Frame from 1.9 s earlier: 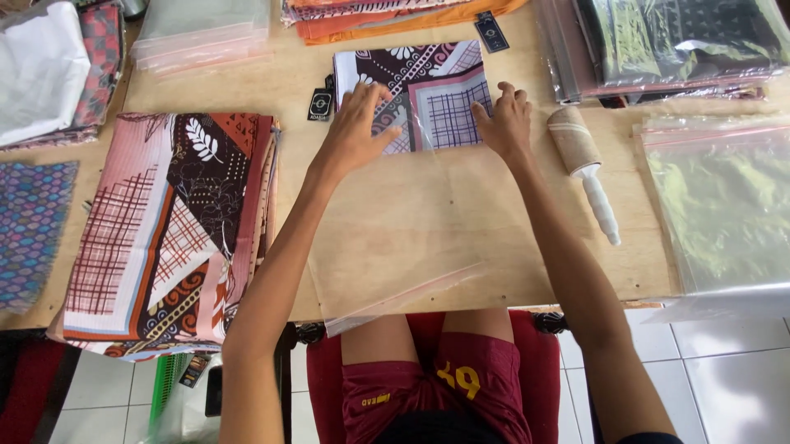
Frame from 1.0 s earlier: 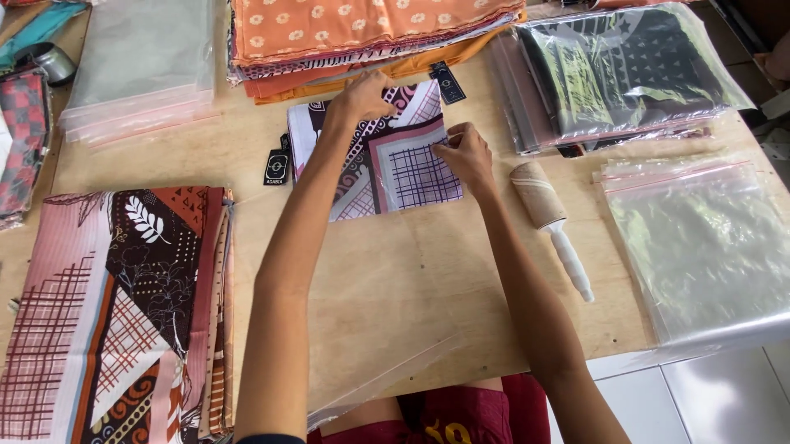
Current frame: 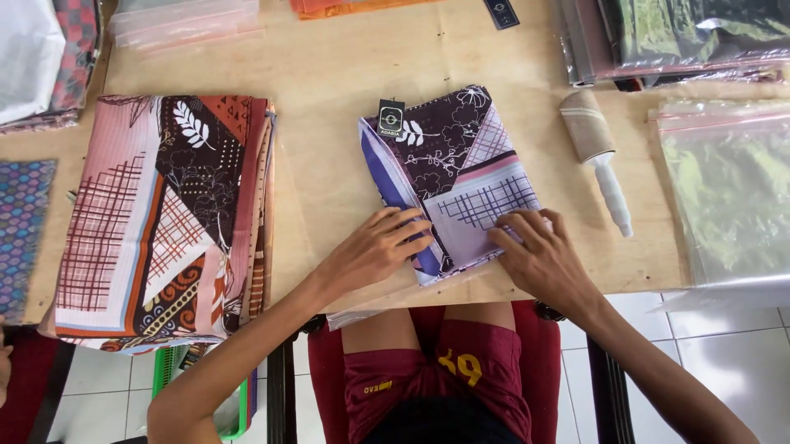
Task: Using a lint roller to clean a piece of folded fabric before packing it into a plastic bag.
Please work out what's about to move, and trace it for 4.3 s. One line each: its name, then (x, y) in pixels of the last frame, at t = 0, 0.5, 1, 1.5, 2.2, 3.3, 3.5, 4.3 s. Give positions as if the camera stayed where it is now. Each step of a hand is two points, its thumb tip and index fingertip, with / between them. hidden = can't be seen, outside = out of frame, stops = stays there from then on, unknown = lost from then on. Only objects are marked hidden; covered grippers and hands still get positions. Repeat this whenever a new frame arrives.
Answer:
folded purple patterned fabric: (451, 185) (459, 179) (463, 182) (462, 184) (452, 183) (443, 193) (440, 190) (472, 159)
clear plastic zip bag: (389, 216) (389, 216) (389, 216) (389, 216) (389, 216) (389, 216) (389, 216) (374, 199)
left hand: (407, 248)/(429, 237) (371, 185)/(411, 168) (393, 160)/(402, 164) (375, 145)/(385, 146) (385, 147)/(358, 117) (408, 164)/(402, 129) (417, 157)/(406, 131) (415, 290)/(416, 279)
right hand: (504, 245)/(491, 236) (439, 284)/(420, 241) (408, 241)/(406, 197) (405, 234)/(400, 203) (464, 197)/(469, 157) (437, 186)/(420, 171) (402, 204)/(419, 185) (483, 138)/(490, 152)

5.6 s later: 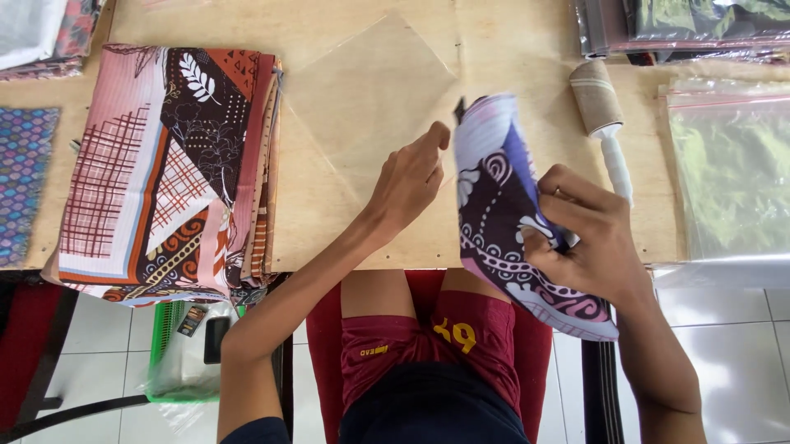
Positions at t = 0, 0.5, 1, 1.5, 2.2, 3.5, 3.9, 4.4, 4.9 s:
folded purple patterned fabric: (512, 222) (520, 244) (491, 193) (454, 155) (442, 155) (441, 151) (445, 138) (461, 89) (441, 100)
clear plastic zip bag: (389, 117) (407, 111) (397, 96) (379, 74) (368, 68) (388, 63) (408, 65) (446, 54) (419, 77)
left hand: (426, 164)/(436, 155) (448, 136)/(454, 121) (425, 128)/(444, 111) (388, 110)/(411, 92) (406, 99)/(451, 59) (413, 108)/(448, 77) (428, 113)/(497, 53) (428, 140)/(440, 90) (404, 181)/(416, 114)
right hand: (533, 220)/(555, 232) (515, 226)/(537, 237) (457, 184)/(462, 180) (427, 138)/(424, 138) (419, 116)/(427, 112) (431, 124)/(431, 116) (425, 116)/(423, 104) (480, 30)/(481, 36) (432, 45)/(434, 48)

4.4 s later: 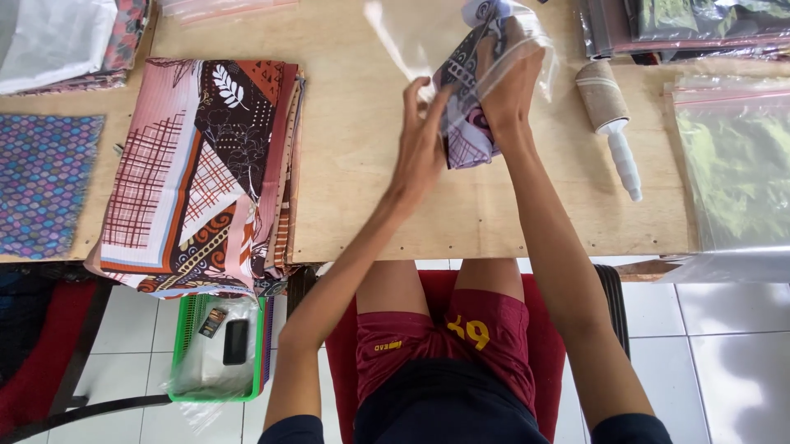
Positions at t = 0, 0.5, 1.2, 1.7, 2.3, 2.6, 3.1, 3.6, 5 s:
folded purple patterned fabric: (472, 86) (453, 100) (446, 116) (451, 106) (449, 102) (430, 101) (435, 89) (435, 77) (430, 86)
clear plastic zip bag: (457, 55) (432, 79) (418, 68) (442, 79) (447, 88) (446, 96) (449, 89) (444, 86) (443, 100)
left hand: (441, 135)/(452, 86) (419, 173)/(430, 108) (395, 122)/(413, 71) (421, 138)/(452, 106) (437, 156)/(469, 111) (447, 156)/(485, 120) (442, 169)/(483, 127) (446, 172)/(487, 128) (430, 102)/(410, 62)
right hand: (489, 31)/(489, 37) (444, 49)/(446, 52) (426, 67)/(440, 79) (445, 90)/(445, 70) (420, 103)/(413, 74) (407, 96)/(394, 68) (414, 86)/(411, 57) (397, 80)/(392, 56) (448, 107)/(437, 80)

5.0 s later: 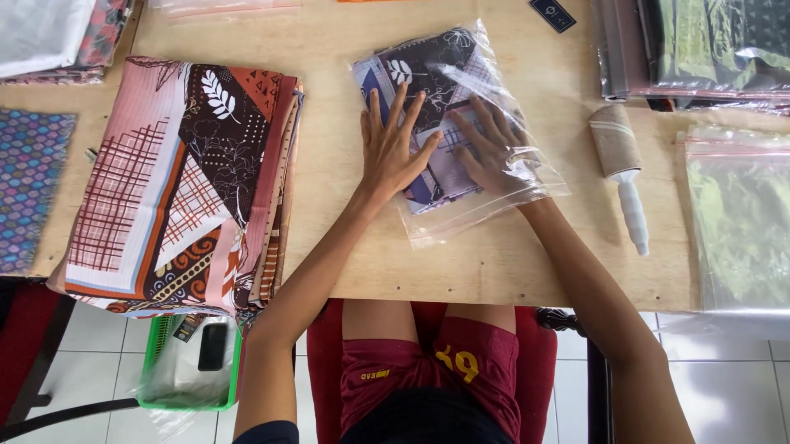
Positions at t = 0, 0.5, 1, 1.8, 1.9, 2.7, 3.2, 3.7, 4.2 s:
folded purple patterned fabric: (442, 117) (451, 115) (452, 115) (450, 114) (448, 119) (433, 172) (439, 170) (447, 167) (439, 167)
clear plastic zip bag: (454, 133) (456, 129) (457, 129) (453, 128) (451, 131) (448, 178) (456, 175) (456, 171) (448, 170)
left hand: (440, 134)/(422, 89) (440, 140)/(421, 96) (434, 124)/(418, 80) (444, 118)/(430, 72) (437, 102)/(419, 57) (354, 173)/(325, 138) (404, 173)/(400, 141) (432, 143)/(415, 117) (459, 132)/(454, 92)
right hand: (460, 143)/(449, 111) (458, 153)/(444, 121) (508, 237)/(484, 216) (441, 107)/(439, 72) (442, 104)/(439, 70) (408, 198)/(411, 157) (395, 204)/(409, 172) (467, 146)/(492, 103) (474, 131)/(485, 95)

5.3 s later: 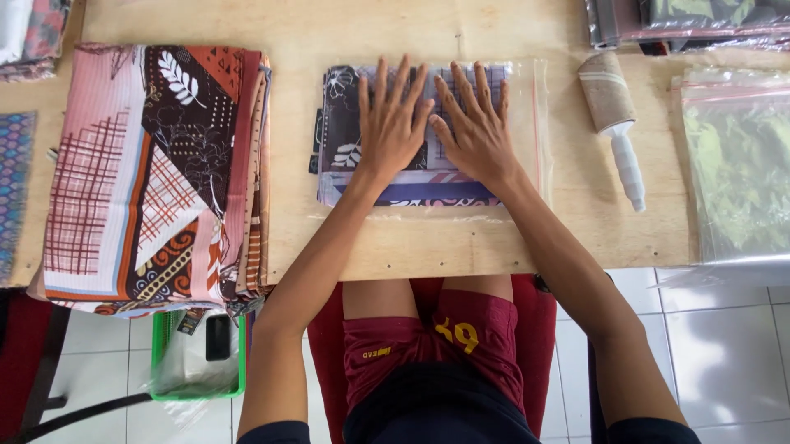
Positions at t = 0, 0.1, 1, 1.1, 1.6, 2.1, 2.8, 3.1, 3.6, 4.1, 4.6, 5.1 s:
folded purple patterned fabric: (415, 136) (415, 136) (416, 138) (416, 139) (415, 138) (412, 152) (382, 192) (386, 188) (399, 141) (405, 153) (371, 179) (420, 104)
clear plastic zip bag: (432, 141) (431, 140) (433, 141) (432, 142) (430, 143) (425, 161) (389, 205) (392, 204) (402, 155) (407, 168) (375, 191) (431, 123)
left hand: (433, 99)/(422, 57) (433, 105)/(426, 66) (507, 203)/(501, 146) (508, 217)/(512, 158) (544, 244)/(553, 195) (519, 296)/(526, 263) (432, 289)/(414, 257) (377, 242)/(345, 206) (391, 231)/(372, 185) (369, 293)/(377, 284) (367, 301)/(288, 281) (340, 84)/(338, 35)
right hand: (433, 118)/(437, 75) (432, 121)/(434, 81) (486, 99)/(481, 67) (492, 100)/(484, 67) (523, 90)/(508, 66) (516, 151)/(523, 126) (471, 270)/(480, 258) (474, 251)/(479, 212) (473, 252)/(472, 214) (403, 307)/(393, 258) (330, 179)/(341, 204) (553, 145)/(574, 145)

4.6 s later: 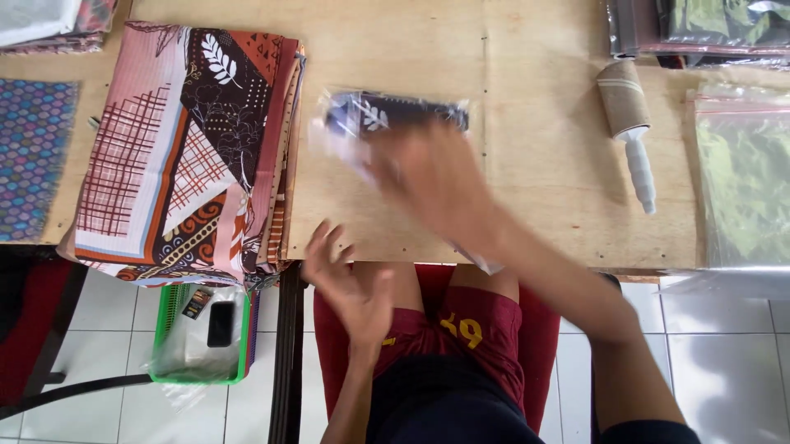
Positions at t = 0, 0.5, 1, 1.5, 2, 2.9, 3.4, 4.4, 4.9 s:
folded purple patterned fabric: (405, 142) (455, 77) (440, 109) (442, 136) (447, 138) (446, 134) (443, 130) (443, 122) (443, 122)
clear plastic zip bag: (407, 154) (463, 96) (443, 125) (443, 156) (450, 155) (451, 150) (449, 147) stops
left hand: (389, 262)/(315, 238) (382, 54)/(383, 11) (425, 200)/(418, 158) (379, 208)/(358, 165) (389, 201)/(363, 172) (445, 267)/(448, 238) (440, 267)/(448, 229) (459, 266)/(451, 239) (483, 267)/(474, 243)
right hand: (367, 139)/(375, 165) (576, 121)/(596, 123) (518, 197)/(521, 166) (503, 226)/(526, 184) (507, 221)/(532, 184) (451, 278)/(446, 258) (479, 266)/(480, 231) (465, 272)/(471, 247) (487, 277)/(489, 238)

